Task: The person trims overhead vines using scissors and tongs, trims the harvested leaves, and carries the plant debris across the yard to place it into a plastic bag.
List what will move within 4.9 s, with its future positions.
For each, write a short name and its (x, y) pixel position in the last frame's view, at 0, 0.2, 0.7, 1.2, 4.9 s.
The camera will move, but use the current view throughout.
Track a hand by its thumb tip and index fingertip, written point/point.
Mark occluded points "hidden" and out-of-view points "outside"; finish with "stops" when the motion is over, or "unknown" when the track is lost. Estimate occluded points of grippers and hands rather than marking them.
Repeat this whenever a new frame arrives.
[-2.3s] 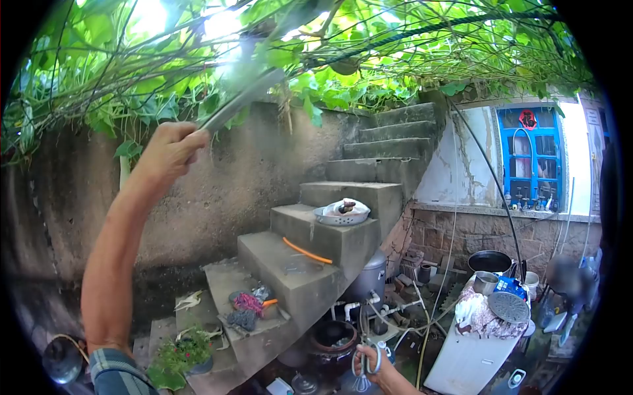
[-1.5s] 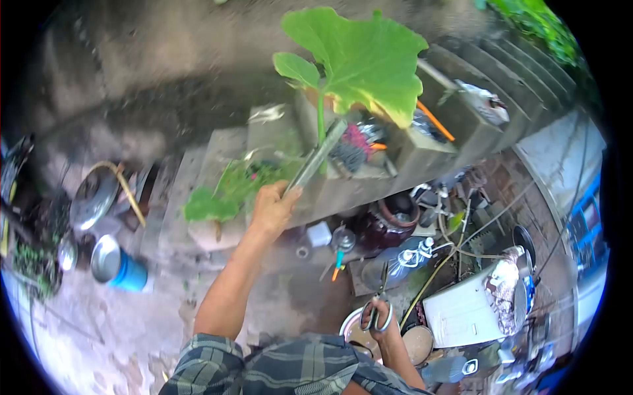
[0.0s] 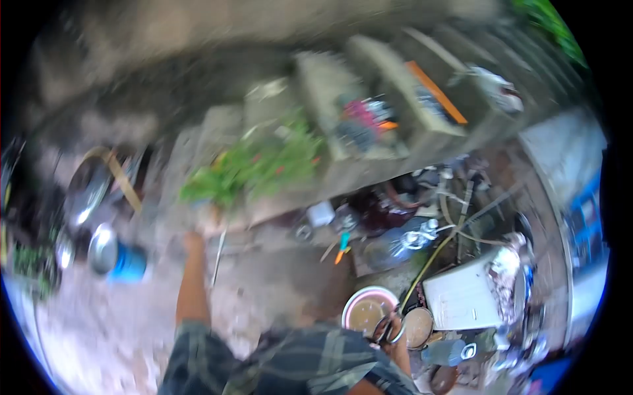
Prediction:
metal tongs: (218, 255) (208, 260) (176, 199) (433, 223) (389, 230)
scissors: (392, 324) (390, 314) (409, 280) (447, 267) hidden
left hand: (201, 238)/(199, 236) (206, 248)/(206, 243) (248, 231)/(264, 230) (423, 249)/(432, 259) (405, 270)/(399, 268)
right hand: (391, 314)/(385, 321) (389, 310)/(383, 316) (398, 280)/(395, 283) (428, 289)/(427, 275) unknown

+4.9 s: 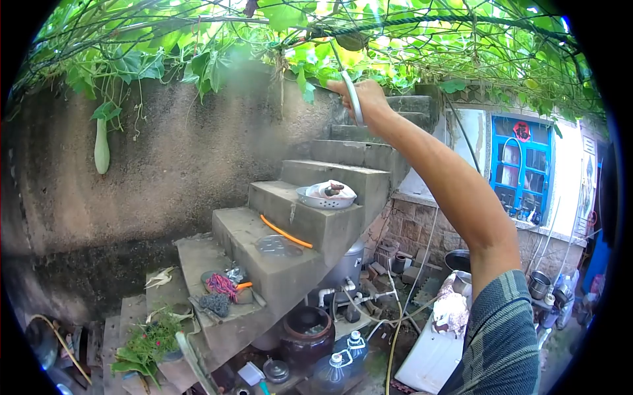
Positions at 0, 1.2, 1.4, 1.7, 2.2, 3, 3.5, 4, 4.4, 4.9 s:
metal tongs: (196, 365) outside outside (297, 22) (274, 156) (215, 81) (224, 63) (222, 33) (228, 28) (239, 9)
scissors: (346, 81) (428, 381) (439, 383) (438, 383) (409, 381) (389, 371) (397, 373) (390, 372) stops
small withered brown leaf: hidden hidden hidden hidden (323, 149) (254, 46) (255, 43) hidden hidden hidden
left hand: (225, 391)/(227, 391) (316, 7)/(285, 18) (312, 2)/(291, 14) (301, 31)/(288, 43) (262, 176)/(252, 175) (218, 92)/(210, 97) (214, 83)/(212, 79) (227, 56)/(207, 58) (239, 44)/(212, 42) (241, 27)/(232, 31)
right hand: (330, 92)/(345, 110) (424, 378)/(413, 386) (435, 383)/(422, 389) (436, 384)/(423, 390) (409, 374)/(399, 385) (382, 375)/(377, 377) (394, 375)/(387, 381) (386, 377)/(380, 381) (387, 381)/(378, 385) (383, 381)/(375, 385)

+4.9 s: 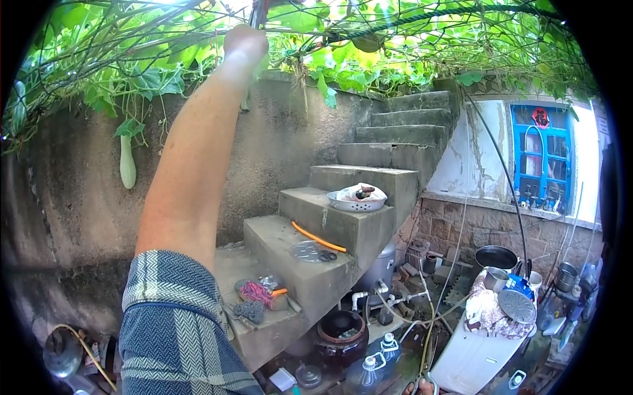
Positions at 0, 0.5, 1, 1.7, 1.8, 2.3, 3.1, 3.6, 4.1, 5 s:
metal tongs: (257, 20) (238, 89) (228, 227) (136, 381) (144, 381) (179, 381) (161, 369) (143, 345) (250, 354) (221, 350)
scissors: (423, 375) (421, 376) (409, 384) outside outside outside outside (355, 383) (359, 353) (344, 373)
large dried brown leaf: (261, 10) (254, 31) (242, 162) (118, 346) (128, 349) (158, 351) (150, 344) stops
left hand: (262, 37)/(253, 42) (246, 80)/(237, 84) (234, 228)/(234, 235) (138, 377)/(141, 380) (146, 378)/(148, 381) (177, 369)/(178, 372) (169, 368)/(167, 371) (146, 342)/(150, 341) (260, 377)/(275, 377) (223, 382)/(238, 391)
right hand: (419, 380)/(411, 384) (415, 384)/(408, 387) (407, 384)/(398, 394) (356, 390)/outside (352, 390)/outside (355, 394)/outside (347, 392)/outside (351, 380)/(349, 386) (354, 353)/(349, 355) (335, 375)/(337, 380)

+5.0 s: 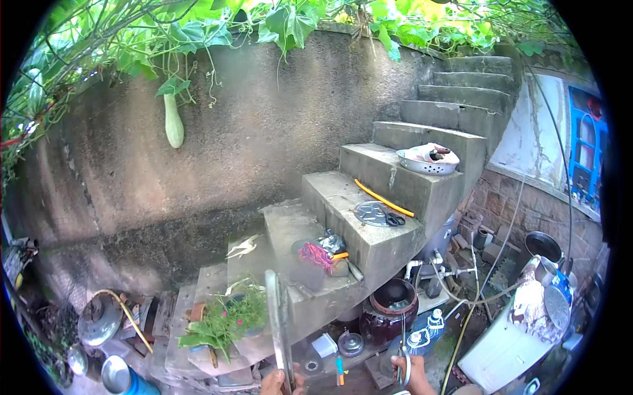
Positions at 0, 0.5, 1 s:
metal tongs: (279, 331) (180, 304) (166, 305)
scissors: (404, 357) (307, 343) (299, 301)
left hand: (277, 369)/(293, 378) (179, 334)/(190, 344) (172, 341)/(181, 341)
right hand: (394, 359)/(395, 365) (299, 342)/(302, 349) (288, 306)/(295, 313)

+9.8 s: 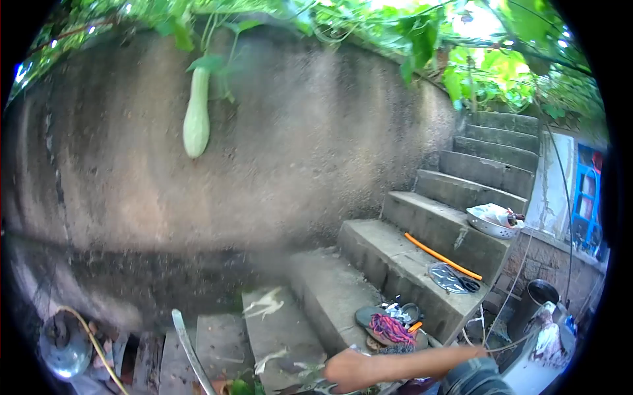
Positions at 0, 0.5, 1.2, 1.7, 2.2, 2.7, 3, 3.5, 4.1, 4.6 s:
metal tongs: (192, 355) outside outside outside outside outside outside outside outside outside
scissors: (321, 380) (320, 389) outside outside outside outside outside outside outside (181, 394)
bunch of green leaves: (240, 388) (240, 388) (240, 388) (240, 388) (240, 388) outside outside outside outside outside
large dried brown leaf: hidden (212, 388) (212, 388) (212, 388) (212, 388) (212, 388) (212, 388) (201, 386) outside outside
left hand: outside/(218, 394) outside outside outside outside outside outside outside outside outside
right hand: (334, 384)/(337, 373) outside outside outside outside outside outside outside outside (181, 394)/(181, 392)

